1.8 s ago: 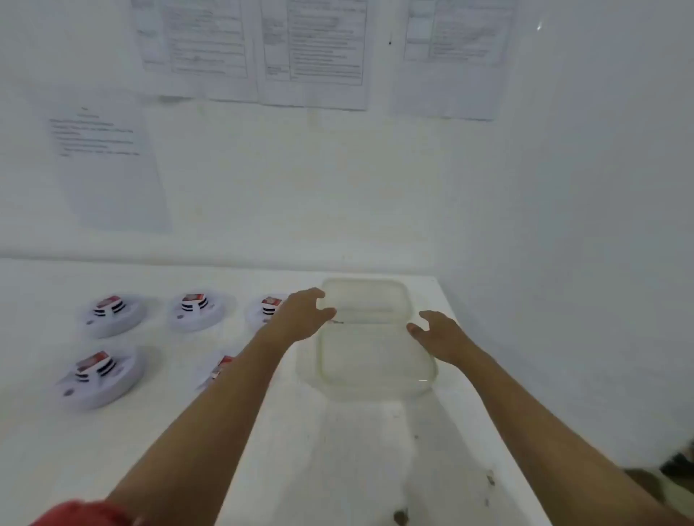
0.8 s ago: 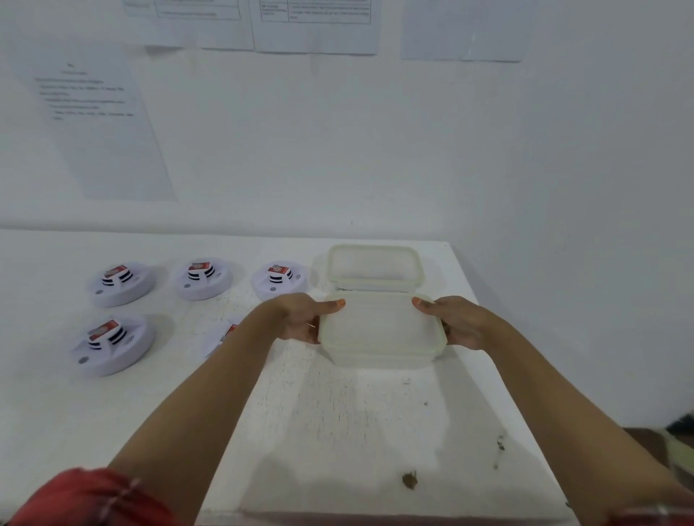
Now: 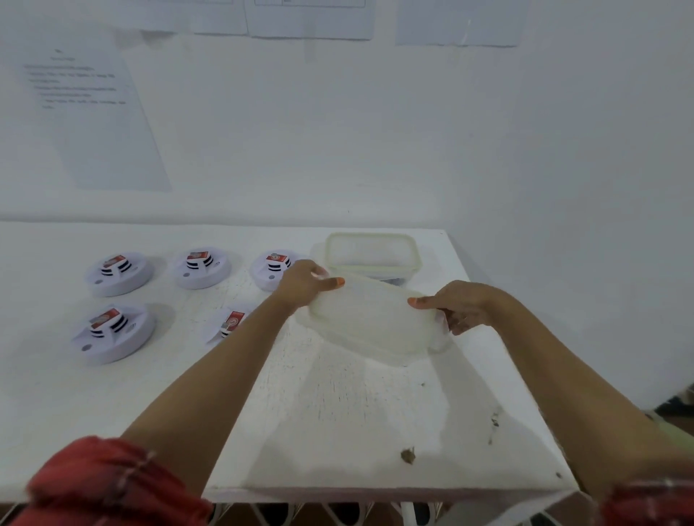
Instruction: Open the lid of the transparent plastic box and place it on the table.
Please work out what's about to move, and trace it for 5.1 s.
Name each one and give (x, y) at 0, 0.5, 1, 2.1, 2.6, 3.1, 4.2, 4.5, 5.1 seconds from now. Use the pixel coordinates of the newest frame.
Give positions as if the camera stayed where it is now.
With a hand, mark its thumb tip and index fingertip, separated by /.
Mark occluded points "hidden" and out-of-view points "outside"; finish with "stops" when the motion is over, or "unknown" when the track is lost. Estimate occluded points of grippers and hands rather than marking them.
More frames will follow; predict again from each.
clear plastic lid with green rim: (376, 313) (374, 317) (377, 317) (372, 311) (375, 288) (376, 292) (369, 376) (369, 384) (369, 384)
clear plastic box: (376, 326) (373, 330) (376, 330) (371, 326) (374, 303) stops
left hand: (343, 277)/(325, 277) (345, 315)/(334, 321) (346, 316)/(340, 323) (336, 308)/(327, 305) (344, 294)/(330, 290) (325, 302)/(319, 291) (277, 365)/(304, 370) (282, 289)/(293, 287) (332, 246)/(329, 252)
right hand: (408, 306)/(431, 318) (379, 278)/(382, 301) (380, 284)/(375, 294) (412, 311)/(424, 319) (411, 277)/(426, 287) (430, 297)/(438, 292) (473, 386)/(432, 376) (457, 286)/(447, 277) (401, 244)/(403, 248)

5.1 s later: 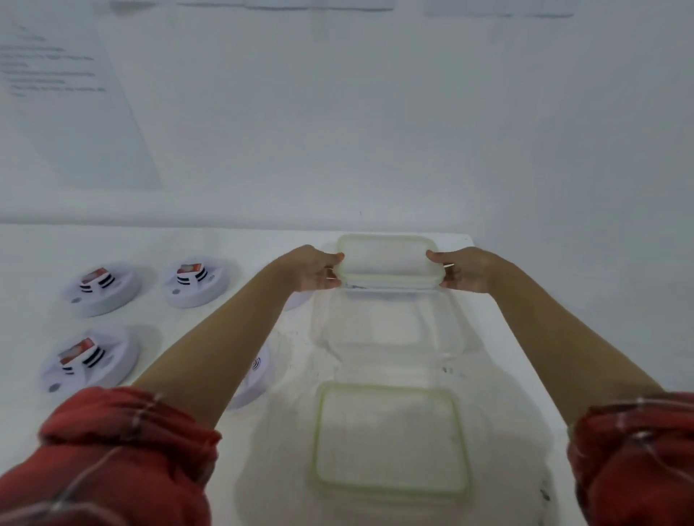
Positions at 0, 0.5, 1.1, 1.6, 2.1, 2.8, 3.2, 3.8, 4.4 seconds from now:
clear plastic lid with green rim: (388, 260) (388, 254) (393, 252) (396, 254) (390, 251) (390, 214) (398, 221) (399, 413) (391, 427)
left hand: (343, 259)/(340, 266) (344, 251)/(342, 252) (368, 249)/(361, 251) (369, 248)/(367, 256) (364, 254)/(329, 232) (326, 216)/(333, 203) (314, 208)/(324, 203) (298, 413)/(302, 375) (311, 440)/(305, 385)
right hand: (424, 257)/(425, 261) (424, 257)/(441, 254) (412, 226)/(415, 248) (407, 233)/(406, 248) (397, 220)/(405, 224) (445, 219)/(447, 213) (481, 227)/(461, 216) (496, 439)/(485, 385) (470, 448)/(469, 402)

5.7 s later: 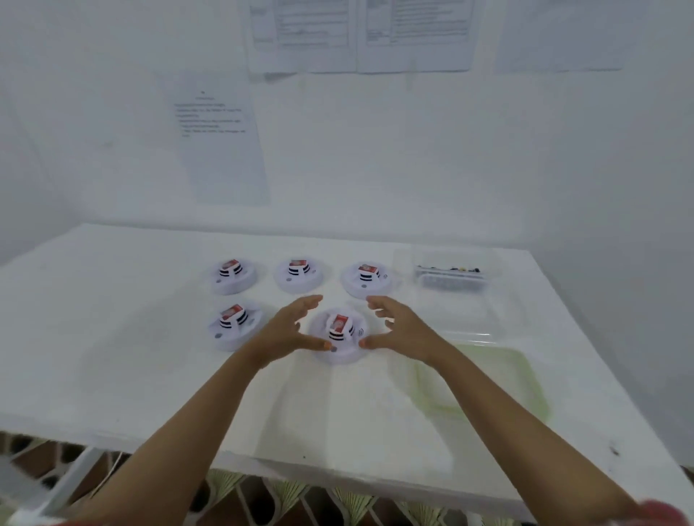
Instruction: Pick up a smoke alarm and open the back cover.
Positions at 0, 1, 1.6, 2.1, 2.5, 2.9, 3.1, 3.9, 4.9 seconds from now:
round white smoke alarm: (339, 333) (381, 282) (479, 269) (468, 269) (456, 265) (455, 260) (455, 261) (454, 261) (425, 297)
white smoke alarm back cover: hidden hidden (495, 266) (475, 264) (463, 261) (461, 256) (461, 257) (462, 256) (469, 380)
left hand: (334, 347)/(325, 298) (372, 310)/(376, 258) (490, 253)/(470, 235) (465, 235)/(475, 240) (441, 233)/(456, 234) (437, 229)/(454, 229) (441, 232)/(452, 228) (443, 231)/(453, 232) (413, 273)/(418, 264)
right hand: (358, 344)/(366, 300) (378, 308)/(385, 249) (477, 289)/(487, 228) (457, 276)/(456, 237) (458, 277)/(455, 237) (456, 271)/(453, 238) (455, 274)/(458, 248) (464, 276)/(455, 241) (490, 404)/(455, 358)

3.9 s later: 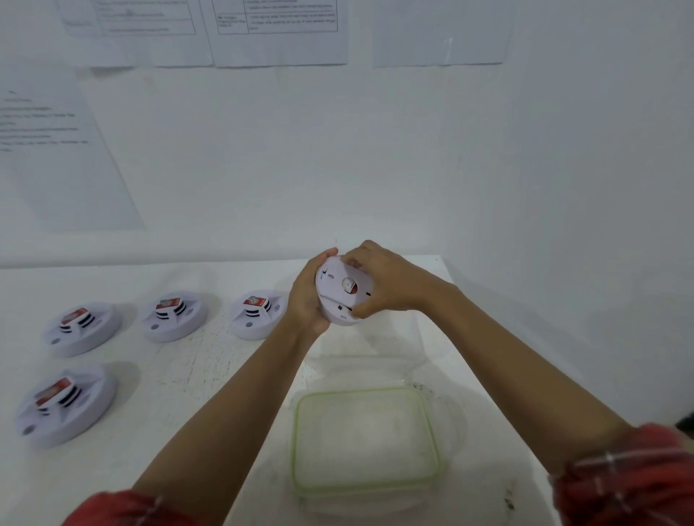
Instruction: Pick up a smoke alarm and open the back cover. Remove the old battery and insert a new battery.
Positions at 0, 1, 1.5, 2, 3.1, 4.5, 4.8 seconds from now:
round white smoke alarm: (345, 290) (298, 352) (306, 334) (322, 303) (279, 290) (301, 295) (298, 292)
white smoke alarm back cover: (349, 286) (357, 443) (358, 448) stops
red AA battery: hidden (319, 361) (326, 344) (342, 307) (326, 339) (320, 345) (320, 345)
red AA battery: hidden (307, 358) (317, 340) (333, 306) (293, 292) (317, 300) (315, 293)
left hand: (330, 255)/(341, 256) (278, 322)/(282, 311) (284, 309)/(288, 293) (300, 281)/(302, 268) (256, 274)/(258, 260) (281, 278)/(284, 263) (277, 276)/(280, 262)
right hand: (351, 311)/(342, 267) (378, 475)/(343, 414) (307, 363)/(313, 315) (333, 314)/(333, 295) (323, 359)/(331, 333) (303, 302)/(321, 287) (304, 295)/(320, 277)

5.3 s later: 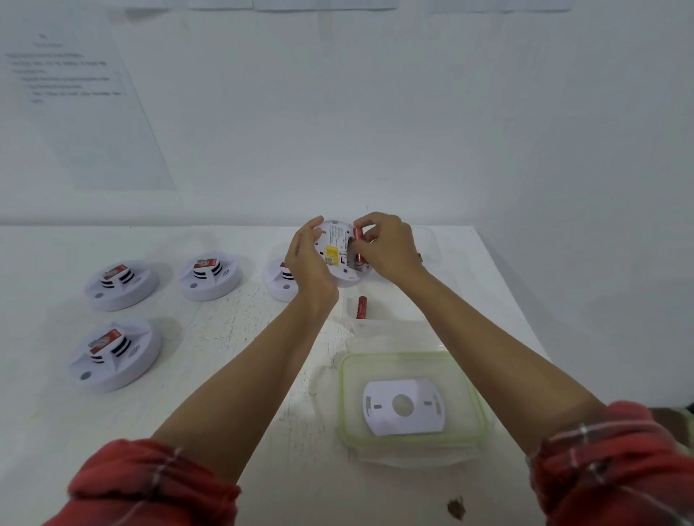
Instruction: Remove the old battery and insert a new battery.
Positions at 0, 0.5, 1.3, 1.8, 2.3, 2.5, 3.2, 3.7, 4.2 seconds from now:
round white smoke alarm: (340, 253) (332, 251) (316, 229) (318, 232) (326, 236) (328, 235) (319, 230) (324, 234) (327, 233)
red AA battery: (359, 244) (375, 309) (369, 307) stops
black and silver AA battery: hidden hidden (356, 257) (357, 223) (338, 235) (339, 235) (327, 227) (331, 233) (335, 232)
black and silver AA battery: hidden hidden hidden (357, 256) (357, 256) (357, 256) (357, 256) (357, 254) (350, 218)
left hand: (318, 236)/(322, 222) (306, 238)/(310, 222) (292, 215)/(296, 201) (295, 216)/(297, 204) (304, 217)/(310, 206) (305, 216)/(313, 206) (297, 212)/(300, 201) (302, 218)/(305, 207) (303, 216)/(308, 205)
right hand: (356, 241)/(354, 229) (377, 310)/(381, 307) (363, 261)/(358, 253) (355, 237)/(360, 216) (336, 249)/(333, 232) (338, 250)/(337, 233) (366, 255)/(357, 242) (360, 264)/(353, 255) (348, 228)/(346, 211)

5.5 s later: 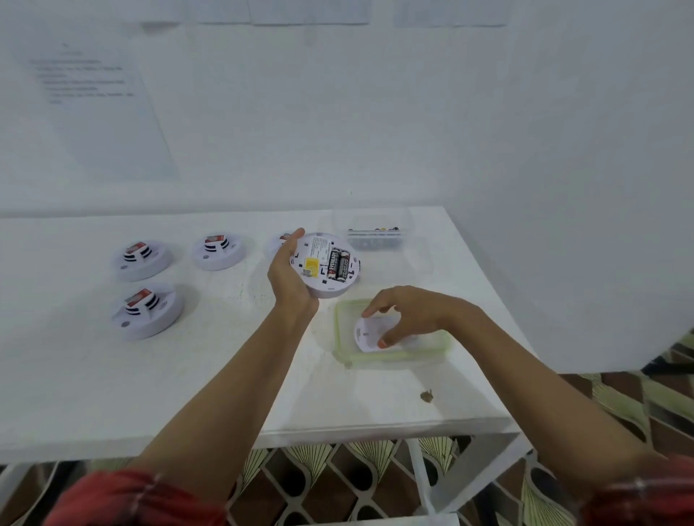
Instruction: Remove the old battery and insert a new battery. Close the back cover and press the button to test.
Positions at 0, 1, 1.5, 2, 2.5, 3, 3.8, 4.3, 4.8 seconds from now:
round white smoke alarm: (326, 264) (331, 268) (355, 260) (371, 259) (373, 257) (371, 255) (368, 257) (366, 252) (360, 242)
white smoke alarm back cover: (382, 332) (389, 324) (371, 256) (377, 256) (377, 253) (375, 250) (370, 254) (366, 249) (362, 239)
left hand: (305, 236)/(308, 234) (313, 238)/(312, 233) (328, 231)/(342, 226) (350, 231)/(360, 225) (352, 229)/(360, 223) (349, 226)/(356, 222) (344, 236)/(352, 227) (343, 229)/(349, 221) (338, 221)/(345, 212)
right hand: (377, 345)/(362, 316) (392, 342)/(373, 315) (369, 276)/(360, 242) (374, 275)/(366, 240) (375, 275)/(366, 245) (376, 267)/(368, 236) (374, 271)/(369, 247) (362, 266)/(367, 251) (359, 257)/(356, 222)

